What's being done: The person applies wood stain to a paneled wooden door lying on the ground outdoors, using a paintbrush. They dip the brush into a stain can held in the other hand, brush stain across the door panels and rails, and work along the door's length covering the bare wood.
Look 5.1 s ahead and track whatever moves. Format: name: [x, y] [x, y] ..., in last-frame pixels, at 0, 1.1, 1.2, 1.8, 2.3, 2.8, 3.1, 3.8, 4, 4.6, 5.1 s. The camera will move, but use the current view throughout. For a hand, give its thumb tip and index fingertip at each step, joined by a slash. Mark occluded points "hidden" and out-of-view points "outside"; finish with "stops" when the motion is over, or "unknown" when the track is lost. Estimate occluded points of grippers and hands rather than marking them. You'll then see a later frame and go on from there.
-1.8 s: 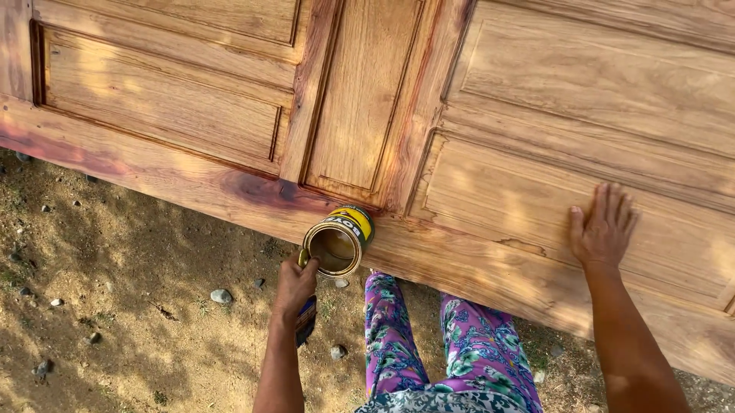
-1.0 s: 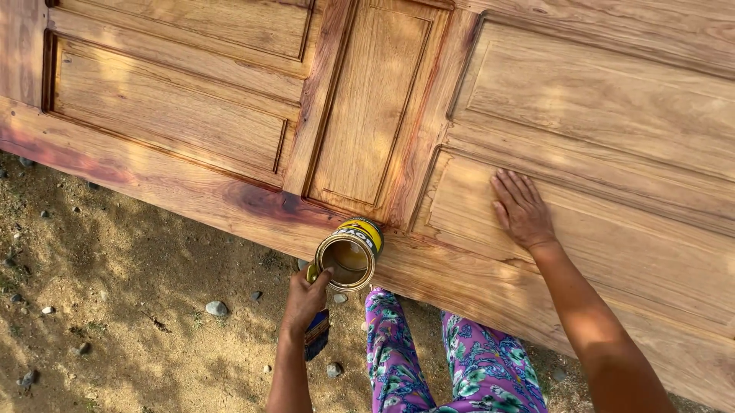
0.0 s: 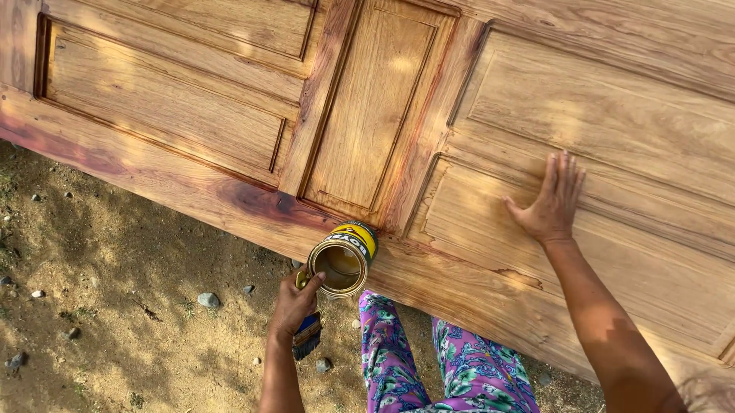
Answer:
green and yellow stain can: [342, 259] [341, 261] [341, 264] [335, 263] [333, 261] [359, 279] [344, 331] outside outside outside outside
blue paintbrush with yellow handle tip: [305, 319] [303, 319] [305, 323] [299, 320] [297, 318] [297, 318] [268, 355] outside outside outside [362, 380]
left hand: [322, 279]/[317, 270] [322, 279]/[319, 269] [322, 280]/[319, 271] [314, 278]/[317, 265] [315, 276]/[319, 266] [330, 287]/[336, 269] [307, 347]/[319, 315] outside/[391, 402] outside outside [381, 393]/[367, 387]
right hand: [507, 201]/[558, 156] [438, 166]/[476, 127] [465, 179]/[498, 145] [446, 263]/[476, 239] [427, 272]/[435, 246] [487, 282]/[469, 278] [425, 302]/[368, 278] [457, 372]/[399, 319] [502, 410]/[433, 340] outside/[547, 390] outside

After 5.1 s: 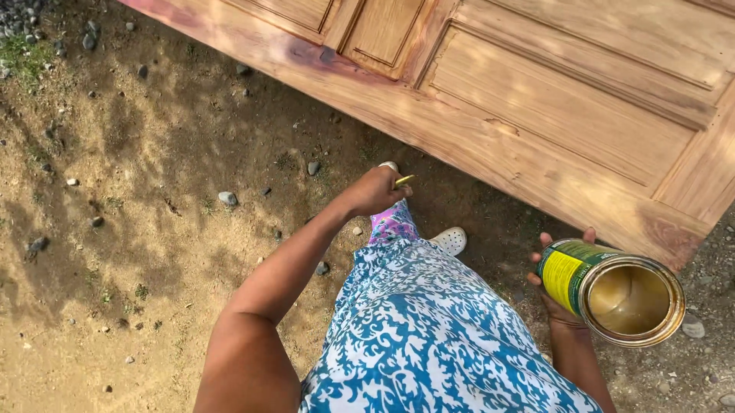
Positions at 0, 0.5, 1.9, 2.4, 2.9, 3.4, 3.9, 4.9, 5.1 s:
green and yellow stain can: [609, 293] [562, 269] [557, 254] [604, 281] [607, 278] [616, 279] [627, 277] [686, 325] [686, 315]
blue paintbrush with yellow handle tip: [397, 184] [368, 183] [592, 311] [669, 324] [679, 313] [676, 296] [608, 224] [435, 128] [378, 104]
left hand: [412, 194]/[399, 196] [385, 181]/[366, 186] [634, 327]/[610, 303] [701, 334]/[677, 313] [709, 322]/[690, 302] [689, 282]/[666, 279] [577, 182]/[571, 192] [431, 124]/[426, 127] [381, 103]/[375, 106]
right hand: [606, 268]/[589, 239] [565, 259]/[545, 227] [584, 248]/[554, 227] [664, 285]/[632, 229] [664, 279]/[631, 229] [636, 267]/[619, 241] [642, 267]/[611, 238] [688, 322]/[682, 290] [690, 306]/[681, 279]

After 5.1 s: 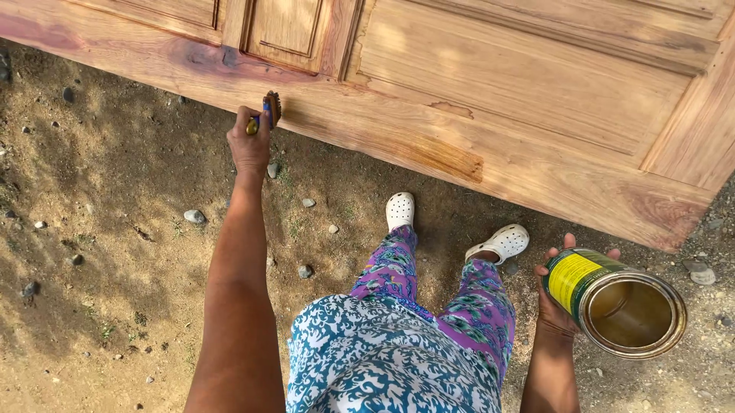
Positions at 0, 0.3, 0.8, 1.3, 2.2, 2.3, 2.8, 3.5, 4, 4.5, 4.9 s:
green and yellow stain can: [613, 302] [661, 283] outside [706, 293] [616, 270] [620, 273] [627, 273] outside outside outside outside
blue paintbrush with yellow handle tip: [265, 114] [480, 189] [363, 163] [566, 216] [514, 183] [490, 170] [311, 90] [387, 130] [665, 268] [484, 174] [705, 243]
left hand: [269, 111]/[263, 116] [489, 215]/[496, 202] [363, 167]/[360, 172] [559, 227]/[564, 220] [510, 193]/[513, 185] [486, 175]/[486, 169] [321, 97]/[318, 99] [390, 137]/[383, 142] [655, 281]/[663, 273] [501, 183]/[493, 185] [693, 248]/[690, 247]
right hand: [616, 294]/[611, 260] [663, 279]/[649, 242] outside [718, 283]/[702, 247] [628, 262]/[623, 230] [631, 265]/[626, 233] [633, 258]/[629, 228] outside outside outside outside

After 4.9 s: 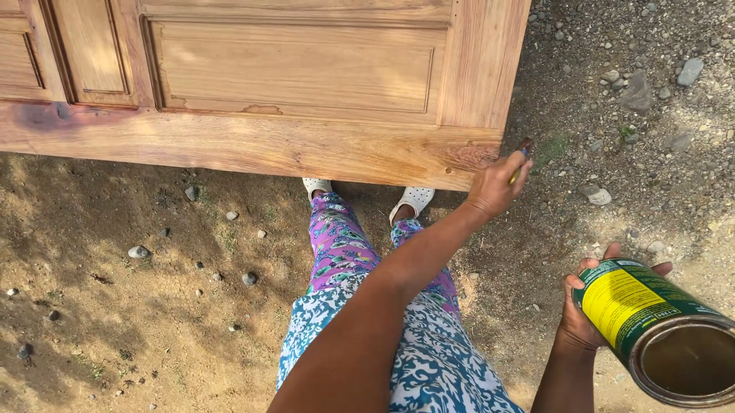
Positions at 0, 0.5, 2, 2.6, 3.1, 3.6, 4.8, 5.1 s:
green and yellow stain can: [655, 327] [638, 312] [628, 292] [618, 285] [614, 288] [617, 287] [625, 313] [619, 298]
blue paintbrush with yellow handle tip: [521, 157] [409, 143] [326, 182] [425, 216] [410, 205] [375, 201] [461, 149] [457, 156]
left hand: [514, 165]/[511, 165] [421, 155]/[419, 153] [344, 194]/[339, 196] [425, 239]/[430, 237] [413, 230]/[420, 224] [382, 227]/[387, 221] [474, 149]/[474, 141] [474, 154]/[473, 149]
right hand: [664, 302]/[657, 277] [637, 304]/[633, 263] [635, 276]/[621, 241] [620, 277]/[616, 231] [615, 269]/[607, 232] [624, 271]/[613, 235] [629, 308]/[628, 272] [625, 290]/[621, 253]

